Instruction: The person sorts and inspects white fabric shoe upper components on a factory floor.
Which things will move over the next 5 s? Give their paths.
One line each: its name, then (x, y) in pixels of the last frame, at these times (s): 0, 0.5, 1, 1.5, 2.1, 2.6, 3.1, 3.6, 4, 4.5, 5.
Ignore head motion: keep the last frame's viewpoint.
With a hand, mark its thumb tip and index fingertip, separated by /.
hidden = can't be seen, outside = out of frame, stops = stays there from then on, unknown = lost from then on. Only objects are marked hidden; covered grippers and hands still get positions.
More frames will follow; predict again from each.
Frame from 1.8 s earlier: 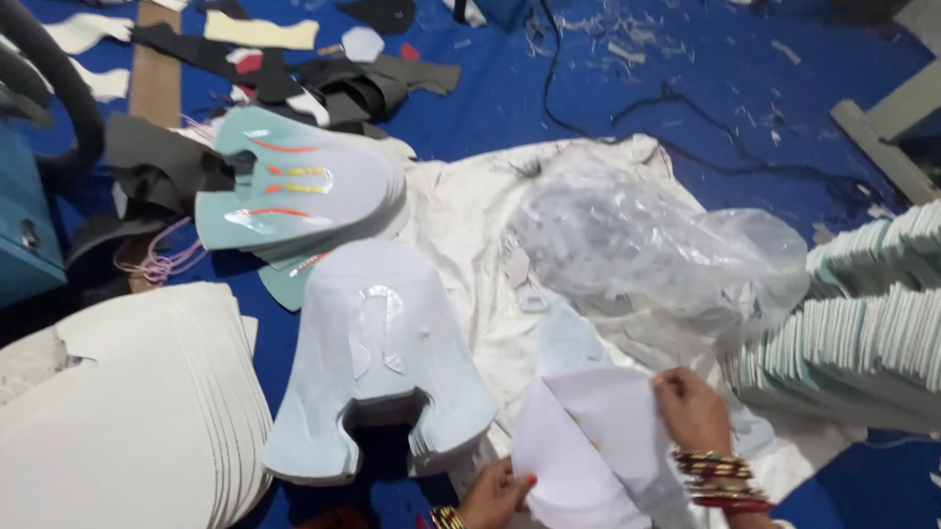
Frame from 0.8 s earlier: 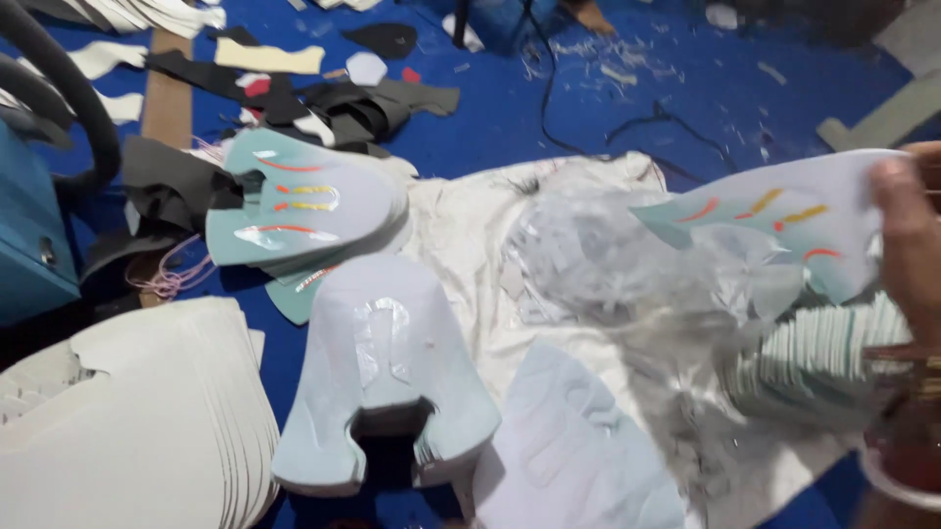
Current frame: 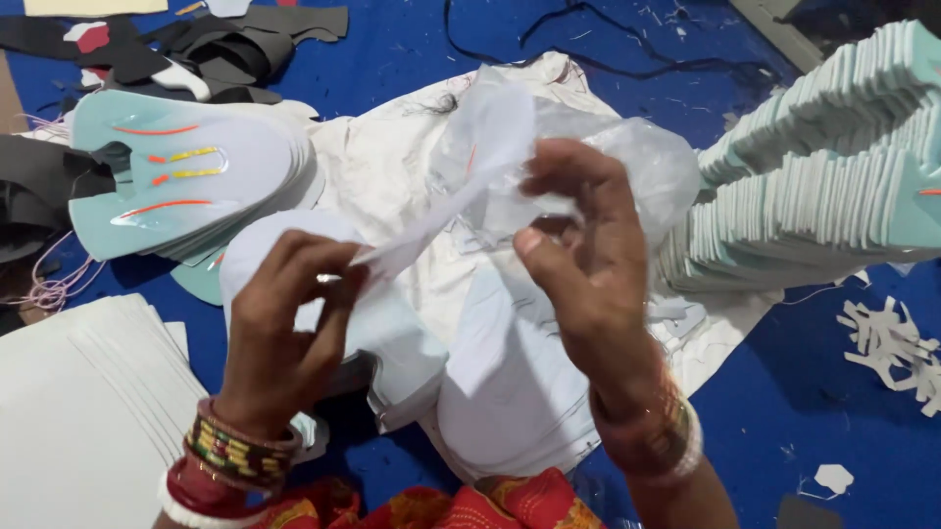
white and mint fabric shoe upper: (448, 191) (271, 301) (305, 341) (314, 284) (309, 297) stops
white U-shaped reinforcement strip: hidden hidden hidden hidden hidden (681, 319) (683, 300) (618, 258) (409, 375) (298, 332) (284, 326)
white U-shaped reinforcement strip: hidden hidden hidden hidden hidden (682, 320) (684, 301) (659, 240) (443, 314) (459, 272) (282, 418)
left hand: (353, 276)/(357, 250) (206, 274)/(233, 243) (137, 309)/(232, 281) (258, 292)/(225, 256) (276, 365)/(240, 302) unknown
right hand: (526, 245)/(549, 154) (458, 252)/(437, 223) (398, 286)/(373, 256) (379, 265)/(380, 226) (411, 298)/(411, 277) (681, 340)/(683, 328) (687, 312)/(697, 292) (685, 251)/(686, 224) (466, 301)/(448, 276) (493, 251)/(483, 240) (359, 343)/(346, 289)

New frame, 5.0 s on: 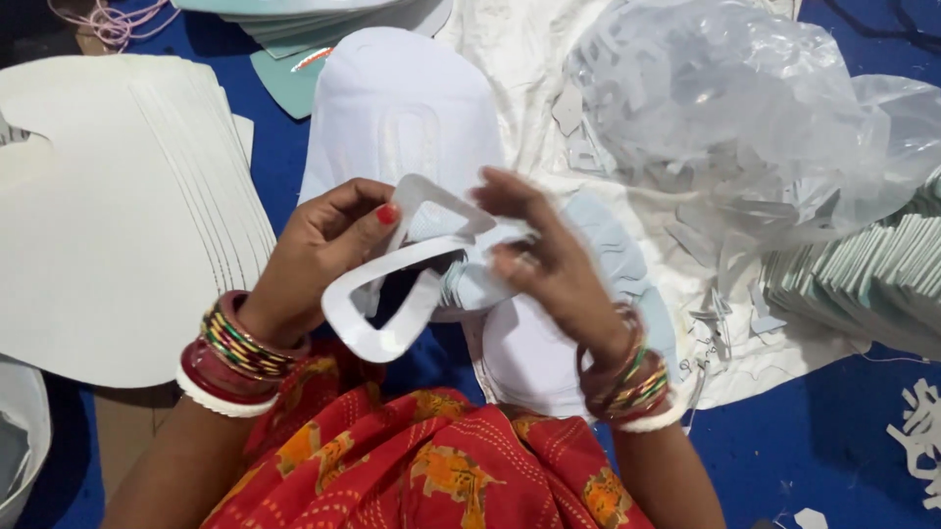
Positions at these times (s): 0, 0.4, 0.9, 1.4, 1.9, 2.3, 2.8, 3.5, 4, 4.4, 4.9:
white U-shaped reinforcement strip: (434, 203) (434, 227) (338, 153) (410, 156) (411, 164) (408, 163) (419, 162) stops
white U-shaped reinforcement strip: (382, 297) (443, 301) (575, 203) hidden hidden hidden hidden (528, 198) stops
left hand: (388, 214)/(404, 209) (419, 234)/(415, 224) (297, 159)/(308, 150) (375, 144)/(372, 127) (391, 144)/(389, 121) (391, 147)/(387, 121) (404, 191)/(394, 122) (386, 281)/(397, 235) (467, 358)/(461, 354) (464, 337)/(470, 334) (481, 344)/(473, 328)
right hand: (497, 251)/(494, 180) (471, 241)/(447, 227) (574, 174)/(595, 155) (453, 159)/(448, 143) (440, 141)/(443, 124) (438, 143)/(441, 124) (438, 190)/(440, 128) (519, 246)/(542, 211) (481, 344)/(495, 335) (478, 344)/(489, 339) (495, 345)/(489, 348)

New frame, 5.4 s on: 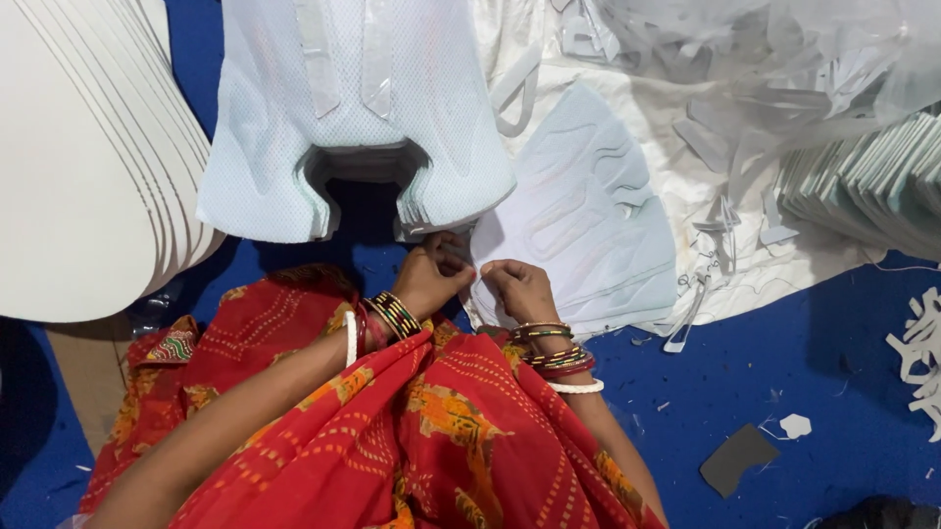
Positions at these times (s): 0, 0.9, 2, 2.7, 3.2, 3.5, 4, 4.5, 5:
white and mint fabric shoe upper: (576, 217) (574, 226) (804, 215) (832, 175) outside (378, 91) (376, 1) (372, 48) (372, 48)
white U-shaped reinforcement strip: (515, 91) (515, 91) (515, 91) (515, 91) (515, 91) (515, 91) (515, 91) (515, 91) (552, 76)
left hand: (474, 275)/(463, 246) (465, 288)/(471, 269) (507, 330)/(516, 269) (557, 368)/(599, 274) (370, 315)/(519, 208) (275, 147)/outside (279, 39)/outside (248, 65)/(238, 4) (190, 114)/(184, 44)
right hand: (490, 268)/(483, 275) (553, 258)/(554, 260) outside unknown

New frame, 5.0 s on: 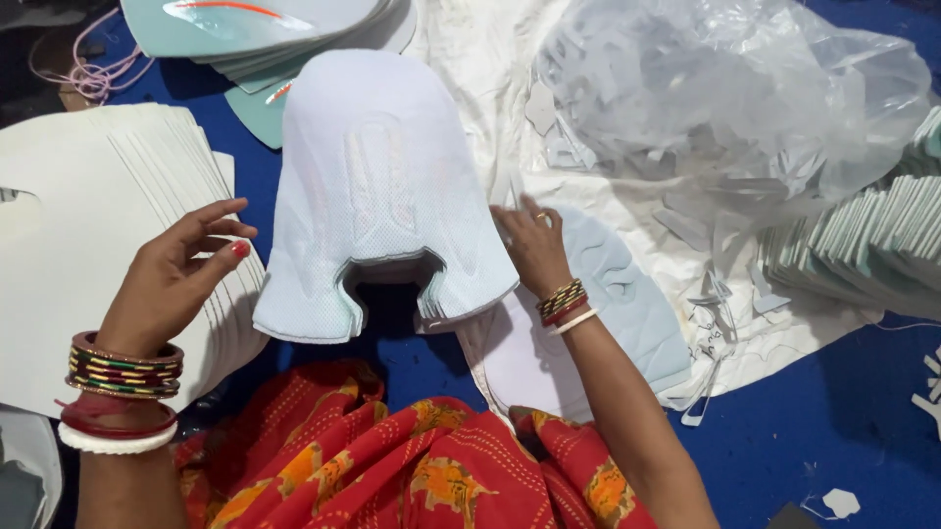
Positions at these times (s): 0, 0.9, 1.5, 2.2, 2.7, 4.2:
white U-shaped reinforcement strip: (515, 194) (274, 185) (344, 176) (359, 178) (373, 166) (373, 166)
left hand: (244, 252)/(243, 206) (302, 207)/(338, 182) (322, 141)/(330, 121) (341, 151)/(341, 131) (369, 214)/(349, 137) (491, 353)/(478, 344)
right hand: (508, 236)/(500, 205) (405, 212)/(378, 156) (388, 151)/(399, 133) (390, 153)/(389, 135) (398, 212)/(396, 150) (503, 347)/(501, 349)

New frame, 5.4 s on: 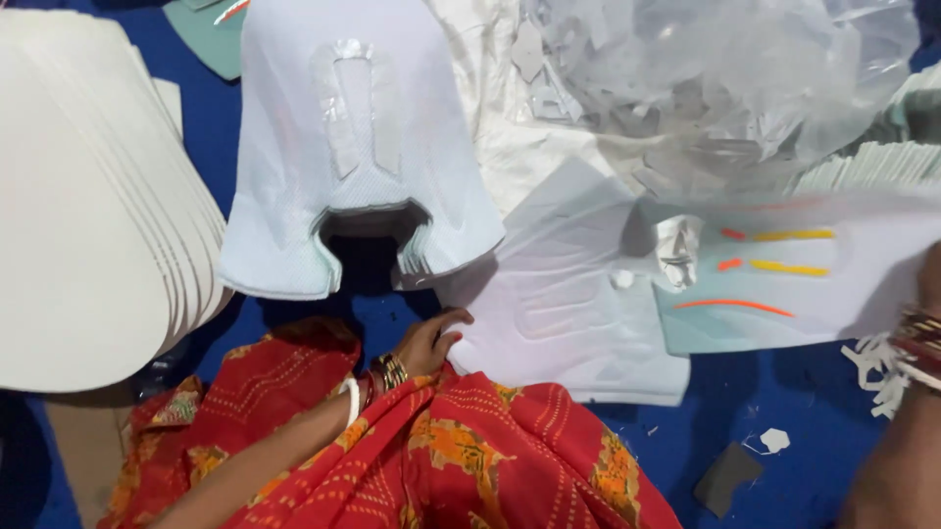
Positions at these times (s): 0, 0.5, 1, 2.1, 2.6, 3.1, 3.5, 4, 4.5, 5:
white and mint fabric shoe upper: hidden hidden hidden (280, 163) (407, 252) (363, 115) (352, 123) stops
white U-shaped reinforcement strip: hidden hidden hidden hidden hidden hidden hidden (667, 204) (694, 176) (448, 132)
left hand: (456, 334)/(465, 320) (455, 329)/(464, 309) (605, 453)/(633, 255) (151, 221)/(229, 70) (247, 235)/(239, 136) (263, 114)/(212, 10) (257, 153)/(240, 113) (102, 221)/(96, 200) (174, 193)/(181, 172) (387, 166)/(334, 87)

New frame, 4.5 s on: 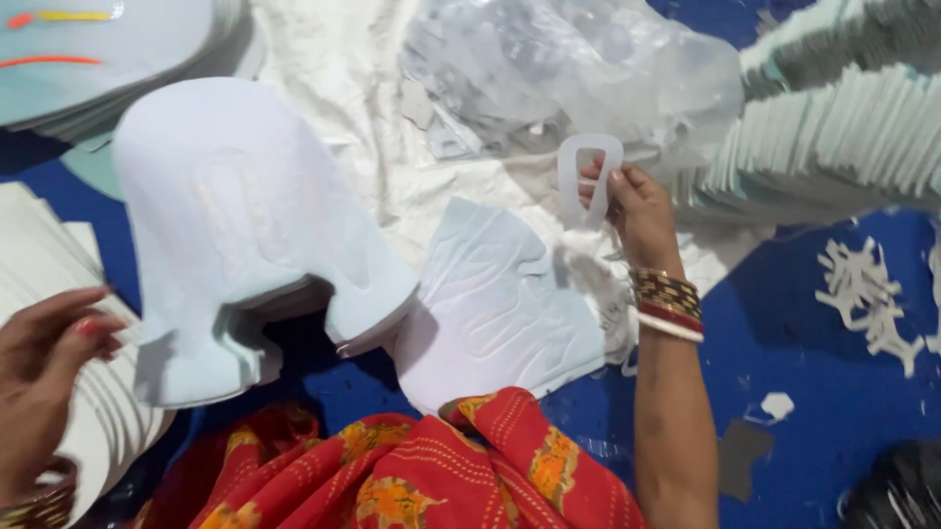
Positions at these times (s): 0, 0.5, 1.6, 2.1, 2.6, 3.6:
white U-shaped reinforcement strip: (588, 173) (279, 214) (225, 204) (237, 199) stops
left hand: (90, 324)/(98, 302) (213, 263)/(146, 209) (171, 175)/(170, 162) (224, 237)/(186, 177) (268, 339)/(272, 290) (409, 370)/(413, 370)
right hand: (615, 171)/(598, 161) (297, 230)/(288, 201) (239, 176)/(231, 157) (256, 226)/(231, 170) (395, 299)/(396, 269) (423, 375)/(428, 372)

